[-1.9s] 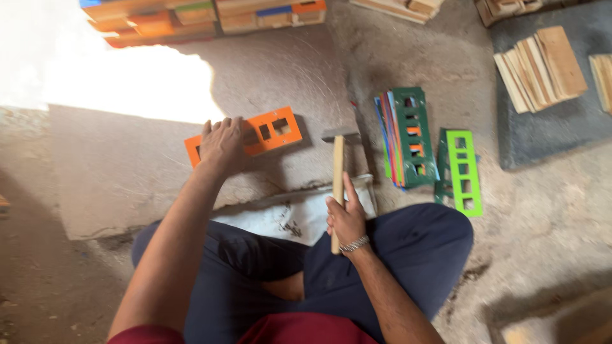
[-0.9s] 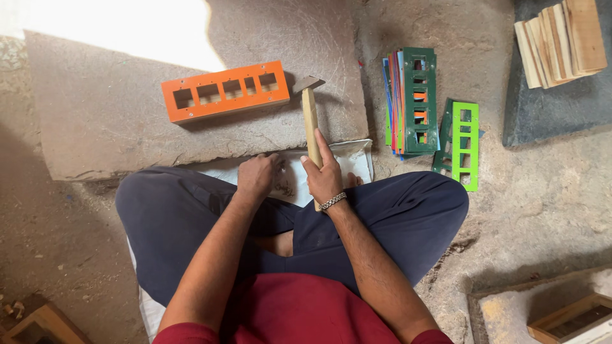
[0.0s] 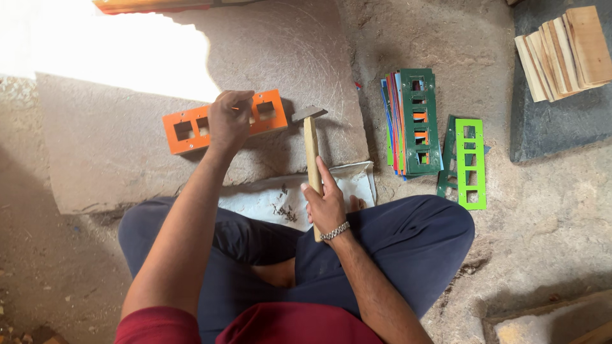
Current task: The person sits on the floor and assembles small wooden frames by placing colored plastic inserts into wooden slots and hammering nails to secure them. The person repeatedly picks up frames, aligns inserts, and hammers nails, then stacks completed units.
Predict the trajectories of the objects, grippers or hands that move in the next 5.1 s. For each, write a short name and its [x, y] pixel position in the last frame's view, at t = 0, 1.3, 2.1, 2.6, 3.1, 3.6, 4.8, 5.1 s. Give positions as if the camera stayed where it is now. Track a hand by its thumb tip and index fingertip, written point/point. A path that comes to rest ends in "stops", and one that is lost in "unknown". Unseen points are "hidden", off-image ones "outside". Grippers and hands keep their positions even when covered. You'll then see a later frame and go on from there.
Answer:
wooden-handled hammer: [313, 158] [293, 126] [296, 117] [297, 99] [291, 115] [308, 122] [333, 160] [335, 163]
left hand: [249, 100]/[254, 94] [263, 99]/[245, 76] [263, 98]/[241, 74] [252, 101]/[228, 65] [254, 97]/[237, 65] [254, 96]/[238, 66] [291, 191]/[286, 190] [273, 177]/[266, 165]
right hand: [304, 188]/[321, 157] [300, 166]/[303, 131] [301, 161]/[305, 126] [304, 150]/[309, 112] [301, 156]/[306, 123] [311, 164]/[319, 132] [325, 179]/[336, 157] [328, 181]/[338, 158]

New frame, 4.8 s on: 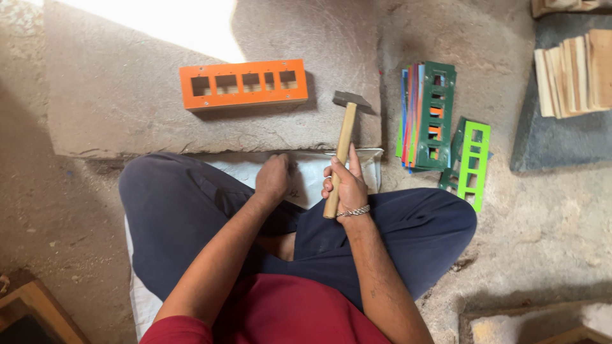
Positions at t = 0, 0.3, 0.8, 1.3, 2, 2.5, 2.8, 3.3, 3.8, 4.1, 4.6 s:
wooden-handled hammer: [344, 142] [346, 145] [347, 146] [306, 138] [245, 94] [255, 96] [300, 15] [232, 56] [283, 87] [353, 117] [352, 104]
wooden frame with orange insert: [244, 84] [244, 84] [244, 84] [244, 84] [244, 84] [244, 84] [244, 84] [244, 84] [244, 84] [248, 77] [263, 105]
left hand: [295, 168]/[290, 167] [281, 151]/[275, 138] [206, 67]/[205, 71] [217, 74]/[217, 82] [214, 73]/[189, 50] [214, 73]/[187, 49] [195, 71]/[175, 49] [195, 76]/[180, 55] [193, 68]/[172, 47] [228, 81]/[216, 57] [257, 169]/[246, 116]
right hand: [335, 160]/[347, 141] [337, 162]/[349, 142] [345, 159]/[343, 149] [303, 174]/[320, 143] [261, 137]/[259, 102] [265, 139]/[268, 104] [300, 102]/[313, 64] [254, 116]/[253, 78] [284, 133]/[293, 94] [336, 136]/[358, 110] [337, 140]/[366, 91]

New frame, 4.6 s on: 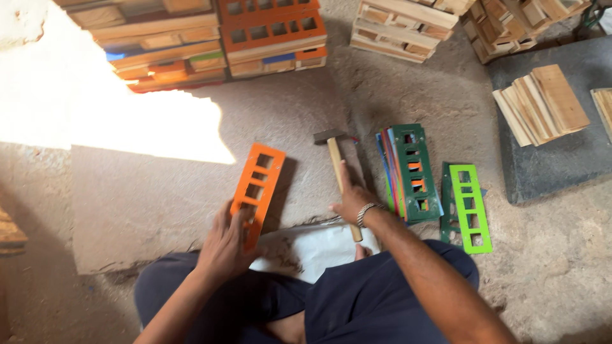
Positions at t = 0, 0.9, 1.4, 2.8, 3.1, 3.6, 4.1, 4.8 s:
wooden-handled hammer: [338, 172] [331, 170] [327, 167] [331, 168] [324, 201] [333, 207] [380, 145] [310, 216]
wooden frame with orange insert: [255, 194] outside [240, 5] stops
open wooden box frame: hidden hidden hidden [263, 185] [263, 182] [236, 165] [238, 171] [233, 171]
left hand: [260, 253]/[242, 206] [262, 54]/outside outside [267, 172]/[258, 167] [253, 163]/[247, 159] [233, 161]/[227, 156] [234, 169]/[230, 168] [215, 193]/[192, 164]
right hand: [332, 207]/[348, 159] [321, 217]/[339, 167] [313, 221]/[329, 171] [312, 213]/[333, 160] [300, 219]/[316, 206] [315, 223]/[312, 214] [337, 198]/[354, 176] [309, 251]/[319, 241]

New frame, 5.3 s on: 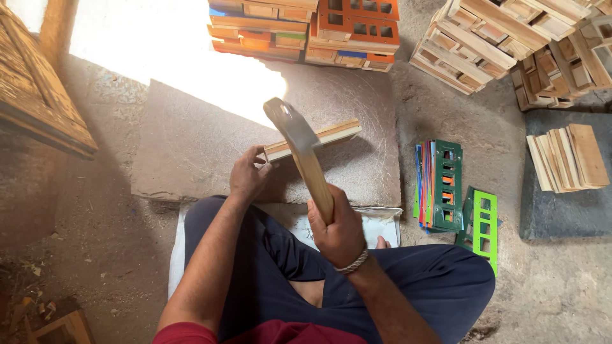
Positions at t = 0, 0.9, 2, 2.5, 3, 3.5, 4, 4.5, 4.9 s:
wooden-handled hammer: [308, 162] [381, 180] [378, 175] stops
open wooden box frame: [312, 140] [301, 168] [303, 161] [304, 165] [303, 165] [306, 156] stops
dark green plastic insert: [447, 185] [447, 185] [400, 149] [304, 160] [303, 161] [307, 154] stops
left hand: [277, 161]/[268, 145] [264, 154]/[257, 158] [290, 164]/[275, 149] [259, 158]/[255, 156] [272, 179]/[245, 149] [267, 170]/[263, 138] [277, 181]/[251, 125] [279, 178]/[268, 164] [288, 206]/[288, 197]
right hand: [311, 208]/[321, 190] [361, 200]/[364, 194] [394, 190]/[406, 180] [333, 182]/[345, 155] [336, 191]/[349, 145] [352, 175]/[337, 131] [338, 178]/[359, 126] [331, 173]/[362, 132] [359, 203]/[392, 168]

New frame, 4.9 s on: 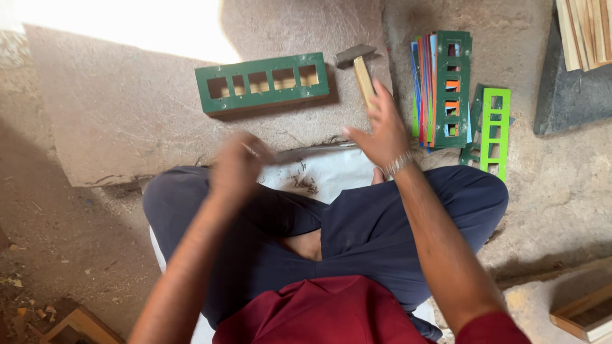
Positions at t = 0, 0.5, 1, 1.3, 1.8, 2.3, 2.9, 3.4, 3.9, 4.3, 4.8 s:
wooden-handled hammer: [366, 91] [371, 101] [363, 103] [365, 102] [366, 102] [369, 96] [354, 89] [338, 84] [347, 74] [343, 83] [329, 84]
left hand: [261, 154]/[259, 142] [311, 182]/[305, 176] [317, 163]/[315, 159] [297, 101]/[299, 101] [292, 58]/[294, 54] [299, 64]/[298, 65] [299, 62]/[298, 44] [299, 64]/[282, 29] [299, 63]/[279, 26] [293, 64]/[274, 23] [287, 57]/[274, 28]
right hand: [344, 133]/[378, 79] [360, 147]/[398, 109] [356, 141]/[382, 114] [356, 136]/[376, 114] [352, 138]/[370, 116] [370, 125]/[357, 121] [352, 144]/[367, 111] [346, 143]/[354, 108] [351, 137]/[362, 101] [349, 141]/[360, 104] [345, 133]/[353, 100]

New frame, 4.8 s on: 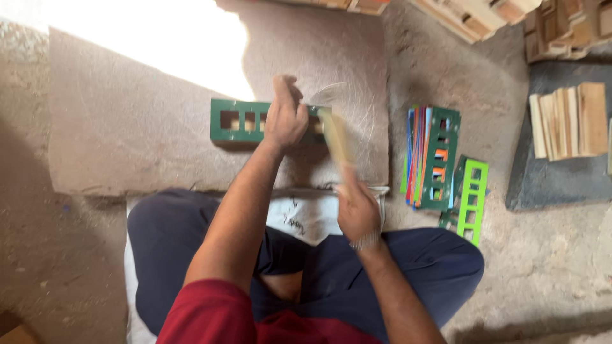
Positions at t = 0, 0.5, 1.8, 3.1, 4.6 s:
wooden-handled hammer: [337, 143] [345, 147] [368, 166] [372, 170] [348, 168]
left hand: [297, 103]/[290, 77] [298, 106]/[291, 81] [277, 194]/[273, 163] [301, 215]/[302, 214] [236, 101]/[237, 117]
right hand: [341, 185]/[354, 157] [342, 193]/[355, 165] [354, 188]/[371, 168] [358, 193]/[376, 170] [336, 211]/[359, 178]

